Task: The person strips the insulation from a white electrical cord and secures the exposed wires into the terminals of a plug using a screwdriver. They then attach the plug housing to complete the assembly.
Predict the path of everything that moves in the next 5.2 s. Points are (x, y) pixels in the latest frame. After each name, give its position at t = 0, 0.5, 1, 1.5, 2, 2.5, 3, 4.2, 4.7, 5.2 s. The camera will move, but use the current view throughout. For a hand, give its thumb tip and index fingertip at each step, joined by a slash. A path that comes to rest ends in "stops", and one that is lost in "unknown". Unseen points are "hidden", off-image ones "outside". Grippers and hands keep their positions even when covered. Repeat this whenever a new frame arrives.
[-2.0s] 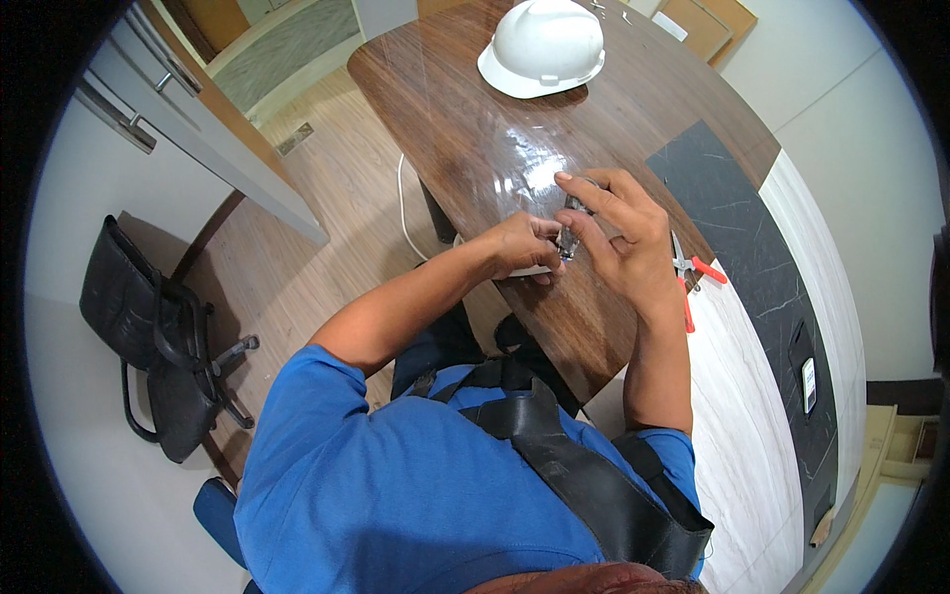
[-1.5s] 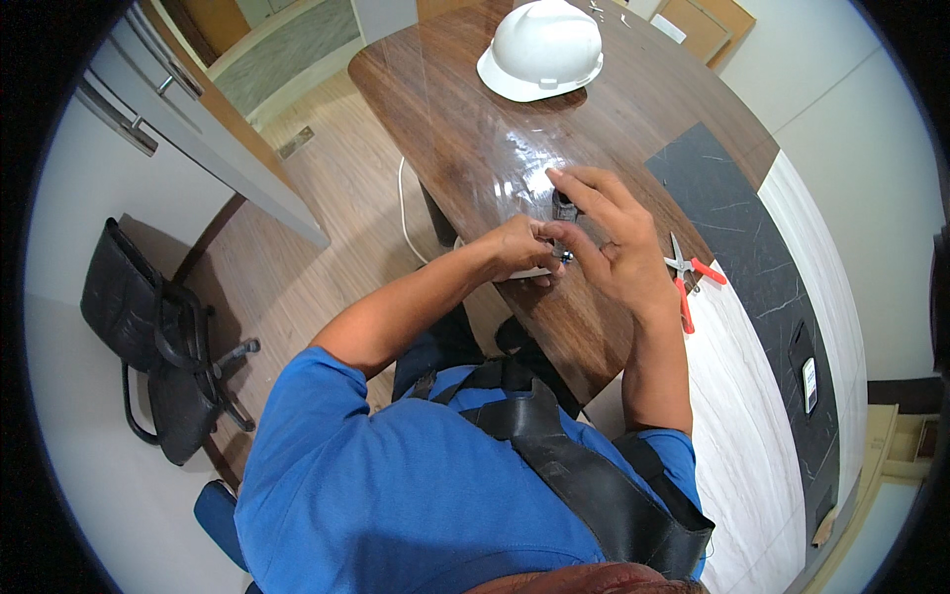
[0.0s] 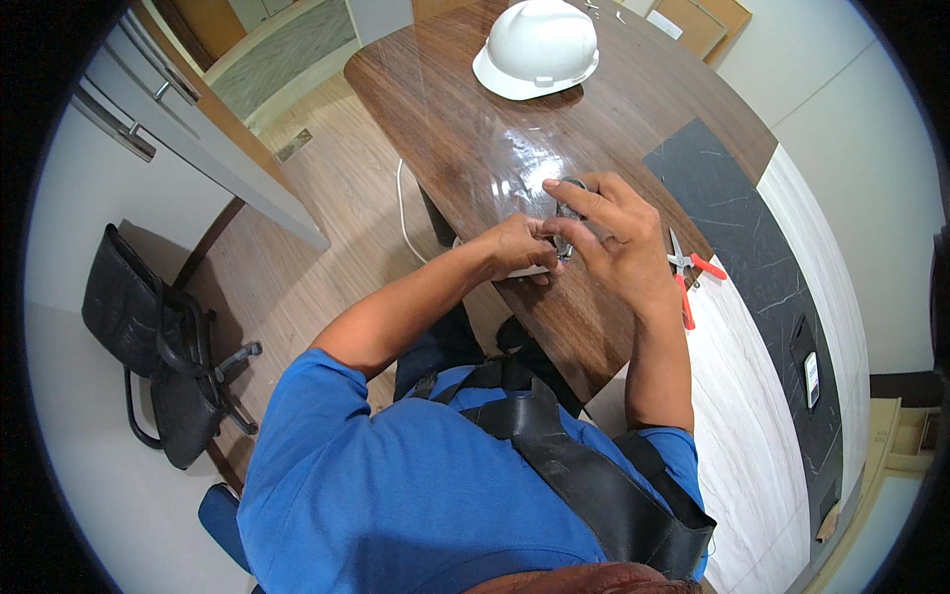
gray-handled screwdriver: (567, 212) (563, 206) (595, 201) (599, 201) (598, 200) (588, 208) (590, 216) (596, 207) stops
right hand: (563, 228)/(551, 180) (555, 228)/(553, 176) (588, 202)/(597, 155) (595, 199)/(604, 153) (592, 202)/(601, 156) (587, 220)/(583, 174) (588, 231)/(585, 183) (586, 218)/(594, 165) (592, 214)/(593, 166) (593, 208)/(596, 159)

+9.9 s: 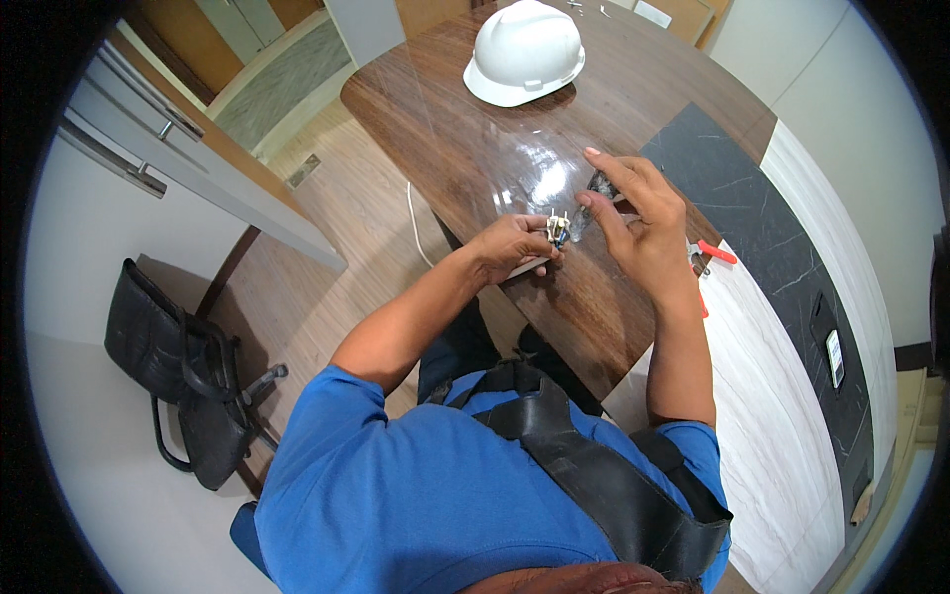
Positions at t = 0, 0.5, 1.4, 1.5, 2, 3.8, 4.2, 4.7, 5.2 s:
gray-handled screwdriver: (592, 195) (591, 193) (598, 190) (600, 189) (596, 190) (577, 205) (565, 201) (573, 203) (562, 196)
right hand: (590, 201)/(589, 152) (584, 197)/(586, 147) (590, 194)/(595, 148) (593, 191)/(597, 144) (589, 198)/(593, 147) (584, 219)/(560, 166) (559, 213)/(549, 160) (571, 213)/(557, 164) (561, 211)/(550, 161)

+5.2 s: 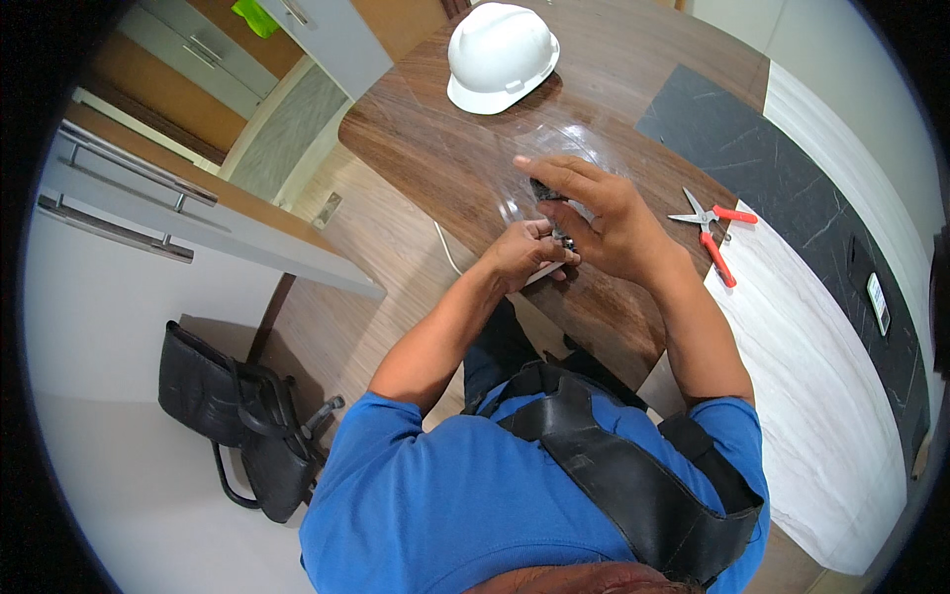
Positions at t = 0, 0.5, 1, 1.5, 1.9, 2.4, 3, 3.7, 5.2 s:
gray-handled screwdriver: (548, 195) (563, 198) (550, 201) (556, 204) (550, 197) (552, 210) (548, 198) (560, 192) (624, 247)
left hand: (573, 254)/(575, 239) (571, 254)/(574, 239) (569, 251)/(573, 237) (572, 256)/(576, 237) (573, 256)/(576, 241) (571, 257)/(576, 235) (572, 257)/(575, 242) (574, 259)/(576, 245) (535, 225)/(560, 229)
right hand: (552, 209)/(526, 163) (562, 212)/(534, 162) (548, 218)/(521, 167) (559, 218)/(525, 170) (554, 213)/(519, 167) (553, 228)/(518, 178) (553, 216)/(522, 169) (563, 208)/(542, 158) (636, 258)/(622, 229)

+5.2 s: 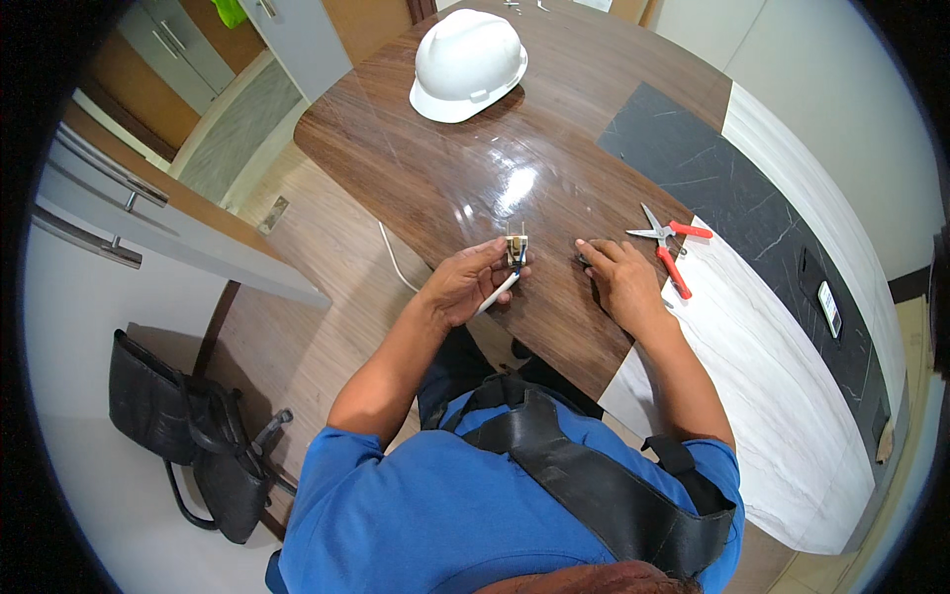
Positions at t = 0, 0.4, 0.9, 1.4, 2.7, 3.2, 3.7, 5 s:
gray-handled screwdriver: (583, 260) (588, 258) (593, 254) (623, 259) stops
plug insert with metal pins: (517, 248) (519, 248) (501, 238) (508, 185) (696, 312) (902, 300) (668, 237) (601, 150)
white electrical cord: (497, 293) (492, 294) (483, 290) (491, 259) (528, 291) (532, 251) (454, 194) (534, 191)
white plug housing: hidden hidden hidden hidden (446, 295) (430, 291) (432, 275) (463, 230)
left hand: (497, 237)/(521, 242) (502, 236)/(520, 248) (472, 229)/(505, 229) (460, 172)/(503, 176) (441, 284)/(450, 287) (421, 286)/(432, 280) (413, 279)/(431, 274) (447, 276)/(454, 253)
right hand: (595, 271)/(583, 242) (597, 269)/(588, 238) (588, 262)/(588, 228) (461, 314)/(457, 297) (582, 337)/(571, 282) (865, 207)/(822, 138) (482, 208)/(467, 177) (482, 240)/(463, 177)

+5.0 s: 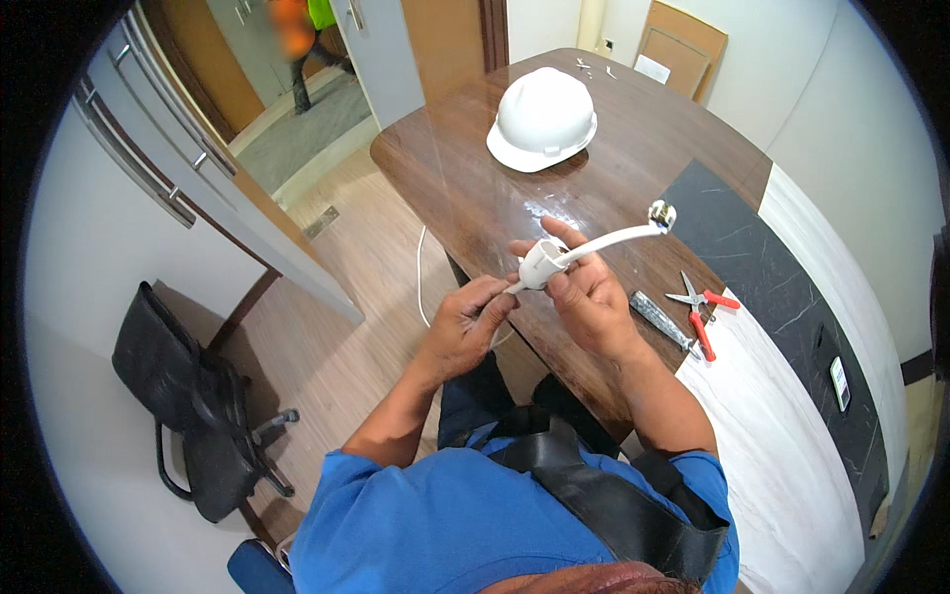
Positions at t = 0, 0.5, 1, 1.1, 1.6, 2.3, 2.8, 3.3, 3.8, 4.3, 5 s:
plug insert with metal pins: (662, 215) (583, 142) (614, 187) (606, 195) (575, 262) (549, 262) (543, 264) (544, 263) (545, 269) (545, 269) (552, 260)
white electrical cord: (601, 242) (550, 285) (608, 333) (605, 344) (583, 382) (562, 375) (554, 375) (547, 379) (543, 380) stops
white plug housing: (540, 264) (570, 253) (639, 233) (634, 244) (612, 297) (579, 295) (574, 298) (569, 295) (569, 299) (567, 296) (571, 285)
left hand: (512, 304)/(520, 286) (551, 300)/(548, 278) (568, 356)/(574, 338) (569, 361)/(576, 338) (545, 277)/(558, 227) (530, 271)/(541, 239) (520, 270)/(538, 239) (518, 272)/(533, 236) (520, 278)/(537, 238) (521, 276)/(542, 238) (531, 261)/(547, 236)
right hand: (559, 274)/(544, 219) (590, 249)/(558, 226) (677, 229)/(630, 242) (671, 239)/(623, 261) (637, 298)/(600, 272) (592, 304)/(578, 280) (576, 318)/(577, 282) (575, 313)/(570, 278) (584, 315)/(568, 286) (586, 309)/(563, 285) (594, 286)/(572, 270)

